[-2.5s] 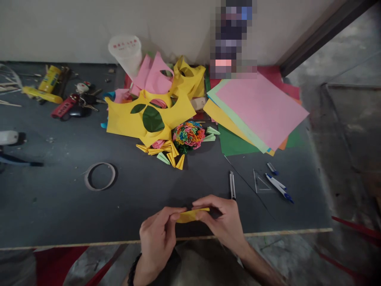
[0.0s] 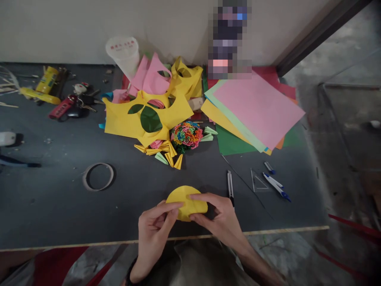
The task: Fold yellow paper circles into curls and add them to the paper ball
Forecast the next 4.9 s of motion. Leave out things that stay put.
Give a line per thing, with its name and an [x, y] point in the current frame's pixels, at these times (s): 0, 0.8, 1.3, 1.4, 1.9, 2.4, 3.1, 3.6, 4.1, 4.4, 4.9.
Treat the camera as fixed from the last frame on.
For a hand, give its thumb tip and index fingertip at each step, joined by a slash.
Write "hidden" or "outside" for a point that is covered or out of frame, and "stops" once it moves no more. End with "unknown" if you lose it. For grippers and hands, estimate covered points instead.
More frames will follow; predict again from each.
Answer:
yellow paper circle: [186, 203] [190, 205] [189, 210] [189, 209] [188, 214] [191, 222] [192, 213] [190, 229] [192, 236] [192, 223] [188, 217]
left hand: [177, 209]/[180, 205] [184, 208]/[184, 203] [181, 207]/[184, 207] [182, 206]/[184, 206] [181, 203]/[182, 211] [186, 211]/[189, 217] [181, 211]/[186, 214] [179, 217]/[189, 199] [191, 226]/[189, 220] [191, 215]/[185, 213] [178, 210]/[182, 212]
right hand: [191, 215]/[189, 198] [194, 206]/[193, 202] [194, 206]/[191, 206] [194, 205]/[192, 207] [194, 205]/[192, 209] [194, 210]/[191, 215] [203, 207]/[196, 208] [205, 219]/[193, 223] [204, 223]/[195, 222] [192, 231]/[191, 192] [195, 226]/[195, 185]

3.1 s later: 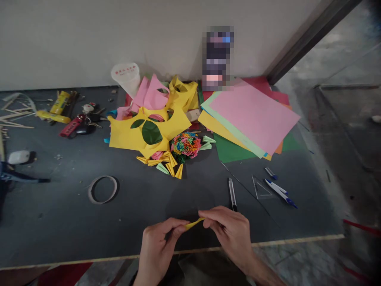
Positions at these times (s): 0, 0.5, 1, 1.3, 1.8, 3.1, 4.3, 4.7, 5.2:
yellow paper circle: [193, 223] [191, 240] [194, 248] [194, 234] [190, 228] [190, 225] stops
left hand: [182, 222]/[188, 225] [180, 228]/[190, 209] [193, 237]/[191, 231] [192, 226]/[187, 224] [180, 221]/[184, 223] [184, 226]/[191, 228] [180, 225]/[188, 226] [184, 223]/[188, 223] [184, 216]/[185, 220]
right hand: [204, 217]/[197, 218] [207, 229]/[194, 234] [206, 234]/[196, 233] [193, 242]/[192, 202] [196, 237]/[195, 194] [196, 227]/[193, 228] [194, 226]/[188, 230] [194, 225]/[189, 225] [193, 222]/[189, 222]

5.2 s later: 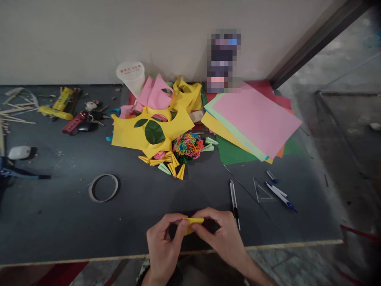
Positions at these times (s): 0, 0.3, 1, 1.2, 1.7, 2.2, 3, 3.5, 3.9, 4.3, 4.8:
yellow paper circle: [192, 224] [192, 220] [193, 224] [193, 225] [191, 228] [192, 219] [195, 223] [197, 223] [202, 230] [191, 224] [195, 230]
thin metal wire: [250, 196] [250, 196] [250, 196] [250, 196] [250, 196] [250, 196] [250, 196] [254, 199] [242, 214] [238, 217] [241, 219]
silver and black utility knife: [235, 204] [235, 204] [235, 204] [235, 204] [235, 204] [235, 204] [235, 204] [235, 204] [218, 219] [216, 217] [229, 203]
left hand: [186, 217]/[186, 221] [183, 216]/[183, 218] [185, 219]/[190, 225] [190, 222]/[192, 222] [189, 226]/[192, 229] [186, 224]/[184, 213] [192, 223]/[183, 227] [192, 220]/[186, 223] [198, 225]/[200, 220] [186, 218]/[185, 220] [192, 220]/[191, 225]
right hand: [194, 223]/[191, 223] [191, 230]/[191, 211] [193, 224]/[192, 221] [197, 220]/[196, 225] [197, 230]/[196, 226] [196, 222]/[195, 229] [244, 187]/[246, 186] [247, 191]/[245, 193] [229, 216]/[215, 210] [210, 216]/[210, 210] [222, 219]/[215, 213]

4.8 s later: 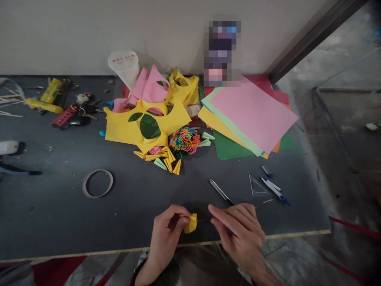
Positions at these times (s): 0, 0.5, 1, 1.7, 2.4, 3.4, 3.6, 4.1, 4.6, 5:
yellow paper circle: [190, 223] [189, 226] [188, 226] [189, 224] [184, 226] [183, 225] [184, 224] [184, 222] stops
thin metal wire: [235, 212] [232, 210] [229, 213] [230, 214] [223, 212] [226, 216] [223, 216] stops
left hand: [188, 214]/[187, 218] [181, 213]/[187, 219] [186, 217]/[188, 221] [186, 220]/[192, 220] [185, 217]/[189, 221] [185, 220]/[188, 223] [186, 221]/[190, 224] [185, 218]/[189, 221] [184, 219]/[189, 222] [182, 220]/[188, 222]
right hand: [217, 212]/[210, 207] [203, 212]/[198, 213] [202, 218]/[192, 215] [198, 218]/[192, 219] [198, 218]/[191, 217] [195, 222]/[190, 216] [196, 220]/[192, 219] stops

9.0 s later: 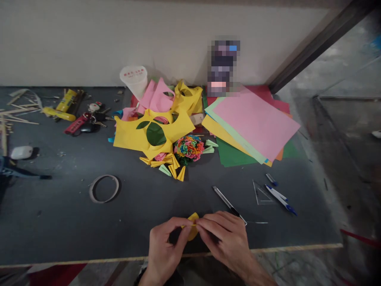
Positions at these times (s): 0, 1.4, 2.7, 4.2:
yellow paper circle: [191, 226] [195, 223] [193, 222] [185, 221]
thin metal wire: [229, 224] [236, 221] [231, 221] [236, 220]
left hand: [190, 224]/[193, 226] [189, 222]/[195, 220] [192, 227]/[194, 222] [182, 227]/[182, 230]
right hand: [200, 224]/[196, 224] [203, 220]/[198, 224] [210, 226]/[195, 221] [218, 224]/[208, 219]

